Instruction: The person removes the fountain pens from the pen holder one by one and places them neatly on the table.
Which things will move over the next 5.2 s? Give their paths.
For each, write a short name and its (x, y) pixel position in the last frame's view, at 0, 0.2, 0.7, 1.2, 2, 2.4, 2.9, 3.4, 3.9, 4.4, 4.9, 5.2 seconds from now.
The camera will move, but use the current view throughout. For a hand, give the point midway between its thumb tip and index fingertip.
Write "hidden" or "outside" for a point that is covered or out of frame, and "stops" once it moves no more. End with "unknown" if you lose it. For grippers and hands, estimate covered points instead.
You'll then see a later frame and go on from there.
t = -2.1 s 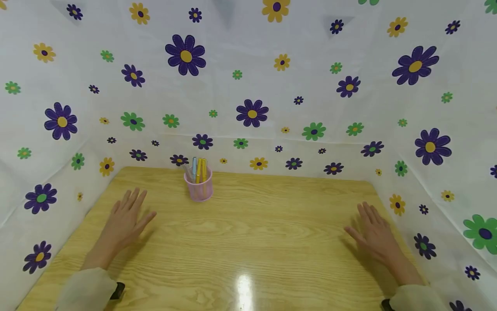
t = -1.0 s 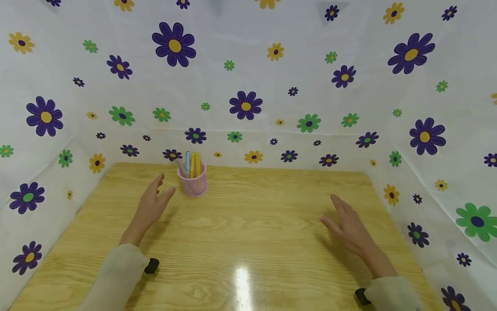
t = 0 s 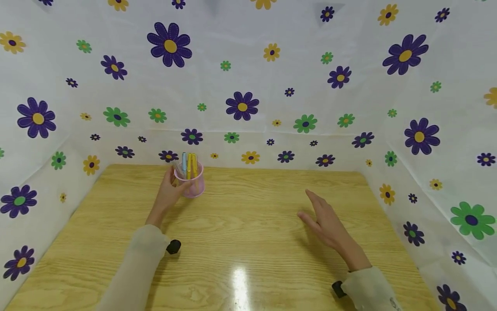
pink pen holder: (191, 181) (191, 181) (199, 184) (209, 189) (229, 201) (237, 207) (243, 213) (245, 216) stops
yellow fountain pen: (194, 167) (194, 167) (203, 170) (214, 176) (234, 188) (243, 195) (250, 201) (252, 205) stops
yellow fountain pen: (189, 167) (189, 167) (198, 170) (209, 176) (229, 187) (237, 194) (244, 200) stops
left hand: (187, 170) (190, 170) (197, 173) (206, 179) (227, 190) (235, 196) (242, 201) stops
right hand: (303, 200) (301, 200) (291, 196) (283, 195) (277, 194) (271, 191) (264, 190) (256, 193) (254, 199) (254, 199) stops

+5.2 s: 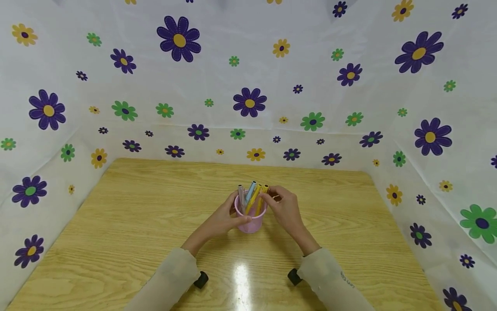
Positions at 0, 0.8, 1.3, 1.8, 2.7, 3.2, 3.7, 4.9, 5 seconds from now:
yellow fountain pen: (260, 203) (271, 193) (290, 186) (304, 190) (309, 206) (305, 213) stops
right hand: (263, 194) (278, 181) (299, 172) (310, 178) (313, 192) (309, 197) (306, 199) (301, 197) (301, 198)

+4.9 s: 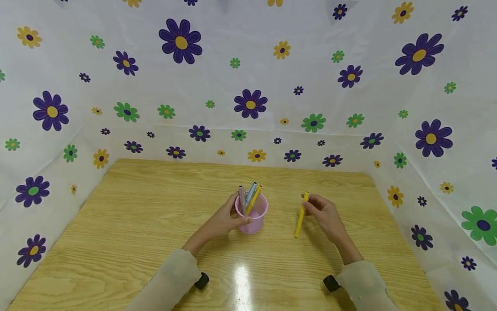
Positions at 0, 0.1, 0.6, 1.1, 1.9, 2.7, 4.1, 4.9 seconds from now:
yellow fountain pen: (302, 215) (303, 216) (304, 213) (304, 214) (306, 213) (304, 214) (291, 219) (290, 219)
right hand: (302, 198) (301, 199) (302, 196) (301, 202) (300, 201) (301, 205) (288, 212) (288, 215)

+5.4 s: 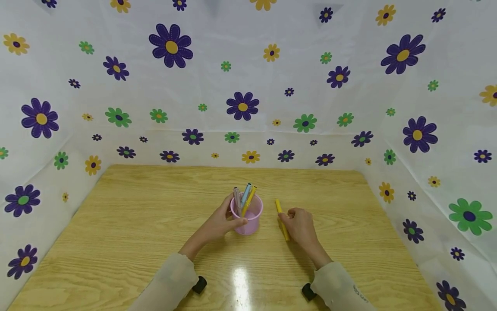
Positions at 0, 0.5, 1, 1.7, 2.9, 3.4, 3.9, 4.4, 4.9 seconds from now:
yellow fountain pen: (248, 202) (248, 202) (248, 202) (248, 202) (248, 202) (249, 202) (254, 199) (259, 194) (271, 187)
right hand: (283, 214) (288, 210) (283, 197) (270, 190) (252, 194) (252, 195) (258, 190) (266, 183) (279, 175)

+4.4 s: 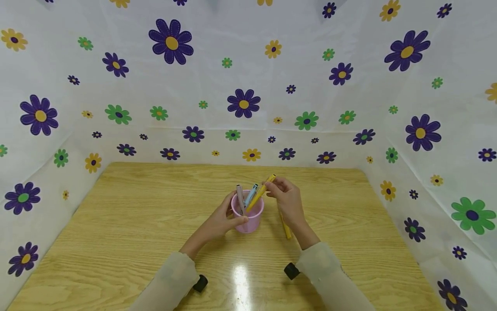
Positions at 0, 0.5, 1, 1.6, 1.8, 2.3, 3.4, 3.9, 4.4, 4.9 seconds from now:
yellow fountain pen: (260, 193) (272, 185) (290, 189) (305, 205) (306, 208) (304, 216) (299, 218) (298, 219) stops
right hand: (267, 182) (280, 174) (296, 172) (306, 186) (306, 192) (303, 200) (296, 204) stops

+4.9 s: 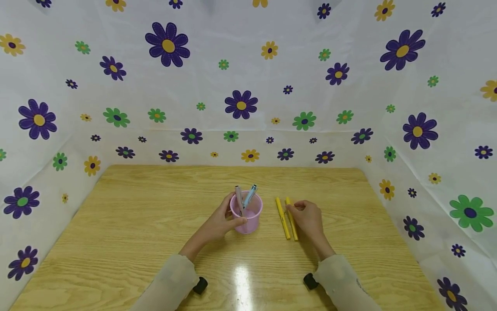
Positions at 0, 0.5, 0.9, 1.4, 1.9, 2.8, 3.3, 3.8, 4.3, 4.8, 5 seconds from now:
right hand: (291, 205) (297, 201) (301, 197) (301, 193) (296, 189) (278, 187) (271, 187) (265, 189) (259, 190) (251, 191) (251, 193)

